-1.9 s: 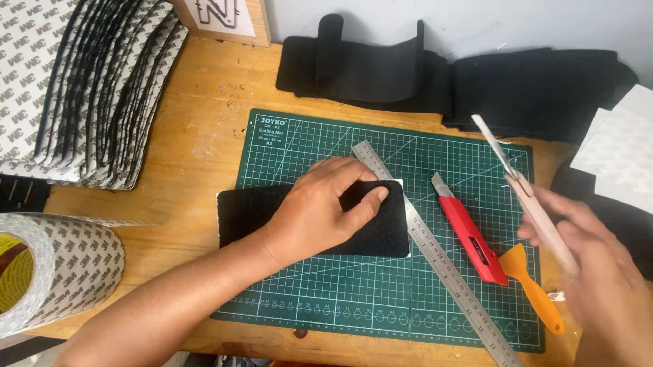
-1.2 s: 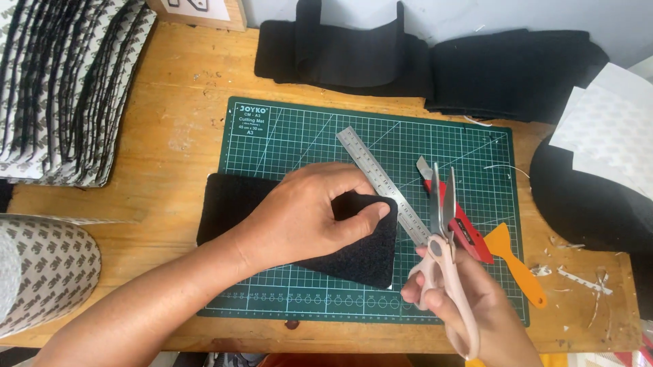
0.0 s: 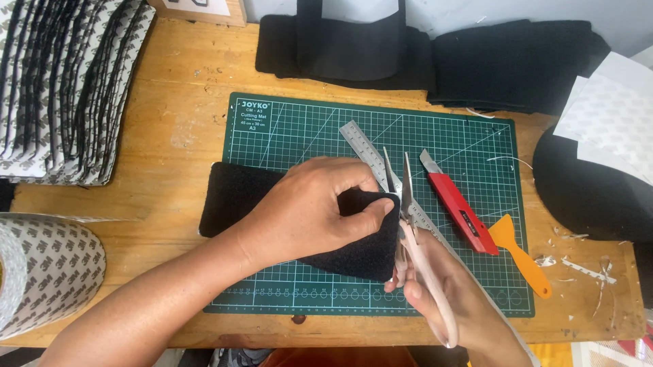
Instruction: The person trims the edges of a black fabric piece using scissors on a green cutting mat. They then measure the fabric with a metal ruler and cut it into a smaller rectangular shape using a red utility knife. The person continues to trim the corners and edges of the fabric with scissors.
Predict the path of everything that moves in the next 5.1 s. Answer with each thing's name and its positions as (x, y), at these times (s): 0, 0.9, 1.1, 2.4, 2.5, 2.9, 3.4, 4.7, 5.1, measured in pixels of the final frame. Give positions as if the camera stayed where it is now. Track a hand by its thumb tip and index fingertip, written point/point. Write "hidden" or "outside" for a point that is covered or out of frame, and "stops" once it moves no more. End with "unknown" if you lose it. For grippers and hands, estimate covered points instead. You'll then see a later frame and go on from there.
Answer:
black rectangular fabric piece: (301, 221) (302, 218) (302, 218) (300, 220) (300, 221) (300, 220) (298, 220) (294, 212) (294, 202)
pale pink scissors: (405, 226) (405, 225) (405, 226) (403, 227) (403, 227) (403, 227) (402, 227) (406, 235) (429, 222)
left hand: (385, 205)/(360, 206) (384, 203)/(360, 204) (384, 202)/(361, 204) (385, 208)/(361, 212) (385, 210)/(362, 214) (385, 211)/(358, 213) (382, 209)/(355, 213) (378, 221)/(359, 180) (377, 199)/(364, 193)
right hand: (409, 285)/(388, 237) (404, 283)/(387, 239) (407, 283)/(387, 238) (407, 282)/(389, 244) (407, 283)/(390, 246) (409, 287)/(389, 248) (404, 282)/(388, 245) (413, 289)/(404, 241) (428, 270)/(414, 227)

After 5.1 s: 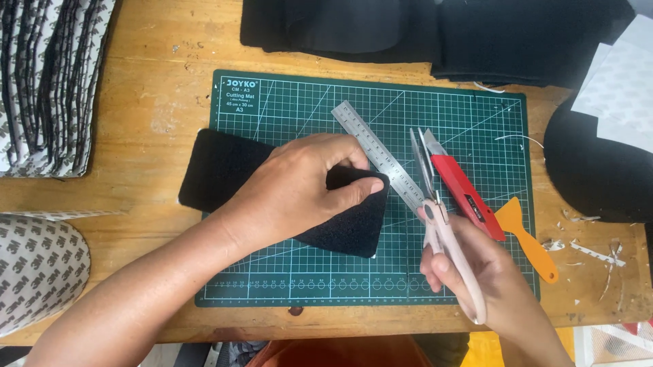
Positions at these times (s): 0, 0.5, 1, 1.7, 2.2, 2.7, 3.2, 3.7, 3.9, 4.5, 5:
black rectangular fabric piece: (286, 192) (275, 205) stops
pale pink scissors: (434, 211) (432, 203) (414, 207) (477, 209) (503, 166) (489, 144) stops
left hand: (377, 187)/(362, 181) (357, 131)/(361, 147) (384, 191)/(386, 192) (394, 175)/(402, 177) (375, 198)/(395, 200) (384, 244)/(386, 230) (379, 250)/(384, 242) (380, 269)/(388, 248) (378, 289)/(386, 265) (386, 303)/(393, 298) (364, 263)/(349, 271)
right hand: (432, 261)/(416, 215) (417, 246)/(451, 185) (413, 236)/(437, 186) (438, 247)/(471, 198) (507, 208)/(518, 186) (510, 187)/(523, 150) (380, 265)/(408, 244) (379, 267)/(388, 258) (387, 293)/(389, 282) (416, 336)/(405, 342) outside

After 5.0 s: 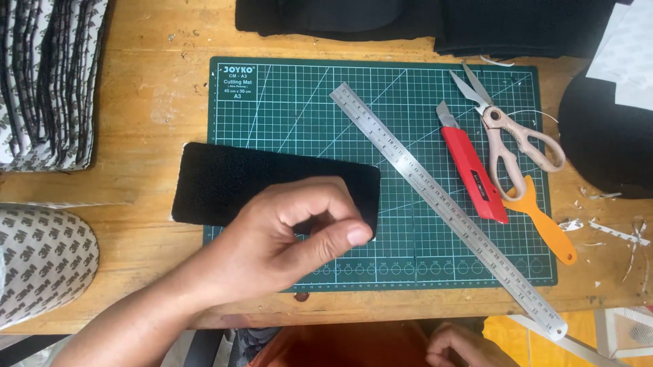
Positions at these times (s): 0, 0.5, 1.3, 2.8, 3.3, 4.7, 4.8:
black rectangular fabric piece: (276, 189) (276, 189) (276, 189) (304, 190) (304, 195) (310, 212) (312, 216)
pale pink scissors: (495, 118) (495, 118) (495, 118) (501, 115) (499, 114) (536, 172) (499, 205)
left hand: (364, 237)/(350, 246) (357, 206)/(367, 185) (453, 349)/(410, 312) (359, 139)/(362, 123) (350, 131)/(349, 116) (351, 134)/(361, 119) (355, 142)/(366, 124)
right hand: (429, 364)/(434, 360) (417, 312)/(411, 289) outside/(442, 347) (491, 173)/(520, 125) (514, 157)/(526, 132) (522, 247)/(506, 187) (484, 266)/(465, 214)

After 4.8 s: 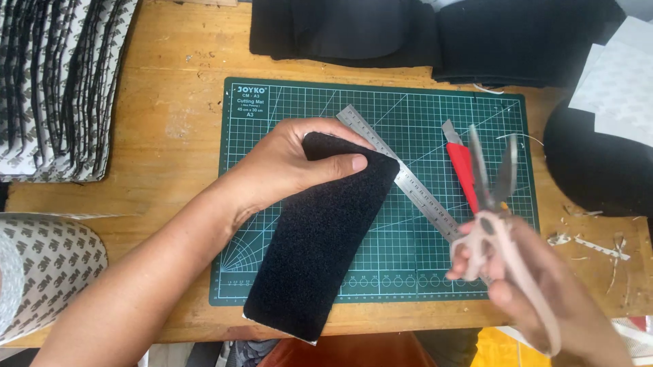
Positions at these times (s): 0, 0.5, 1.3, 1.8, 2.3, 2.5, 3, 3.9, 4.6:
black rectangular fabric piece: (320, 232) (321, 237) (322, 238) (322, 237) (321, 237) (320, 237) (334, 263) (289, 189) (295, 189)
pale pink scissors: (492, 224) (417, 209) (412, 201) (410, 199) (409, 200) (418, 199) (450, 151) (438, 221) (406, 229)
left hand: (364, 166)/(373, 150) (368, 172)/(375, 159) (369, 172)/(377, 161) (369, 172)/(377, 161) (368, 173)/(376, 161) (368, 174)/(375, 162) (376, 210)/(380, 187) (365, 191)/(358, 196) (372, 207)/(362, 213)
right hand: (479, 281)/(460, 232) (420, 267)/(399, 219) (412, 261)/(400, 216) (411, 259)/(401, 216) (412, 257)/(412, 221) (416, 249)/(407, 222) (408, 204)/(435, 158) (434, 281)/(423, 233) (415, 293)/(409, 252)

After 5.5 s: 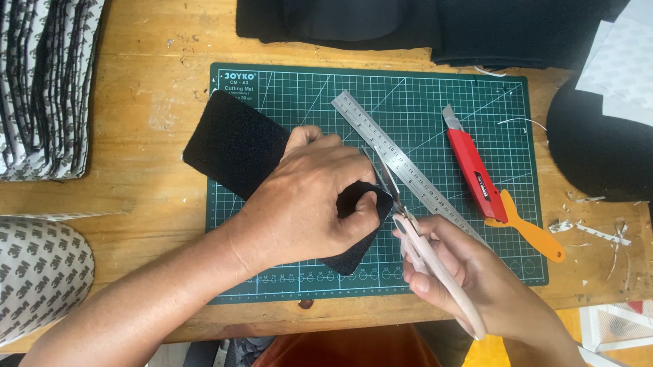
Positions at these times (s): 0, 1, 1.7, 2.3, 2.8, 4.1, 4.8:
black rectangular fabric piece: (288, 182) (286, 180) (314, 200) (352, 210) (355, 232) (314, 229) (314, 229)
pale pink scissors: (403, 221) (402, 219) (443, 173) (481, 204) (494, 196) (421, 172) (398, 188)
left hand: (371, 198)/(357, 205) (369, 195)/(359, 203) (379, 218)/(393, 182) (312, 127)/(302, 117) (343, 148)/(345, 137) (326, 90)/(381, 142) (375, 182)/(373, 181)
right hand: (409, 283)/(401, 246) (407, 274)/(410, 251) (400, 225)/(415, 184) (432, 250)/(458, 204) (453, 241)/(479, 204) (401, 214)/(450, 157) (420, 212)/(441, 171)

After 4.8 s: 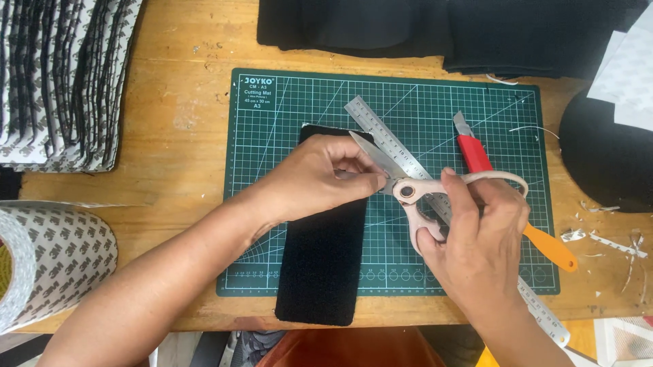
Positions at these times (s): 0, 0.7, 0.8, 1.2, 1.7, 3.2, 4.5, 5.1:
pale pink scissors: (408, 191) (405, 188) (405, 187) (409, 185) (418, 187) (450, 160) (481, 144) (525, 153)
left hand: (385, 183)/(383, 182) (379, 168)/(381, 178) (380, 168)/(380, 178) (363, 145)/(363, 151) (373, 164)/(392, 169) (284, 192)/(295, 189) (162, 356)/(161, 346) (212, 327)/(210, 329)
right hand: (429, 215)/(450, 174) (429, 219)/(449, 172) (426, 218)/(446, 171) (428, 222)/(451, 168) (411, 226)/(450, 167) (430, 203)/(475, 151) (456, 177)/(508, 149) (524, 195)/(556, 164)

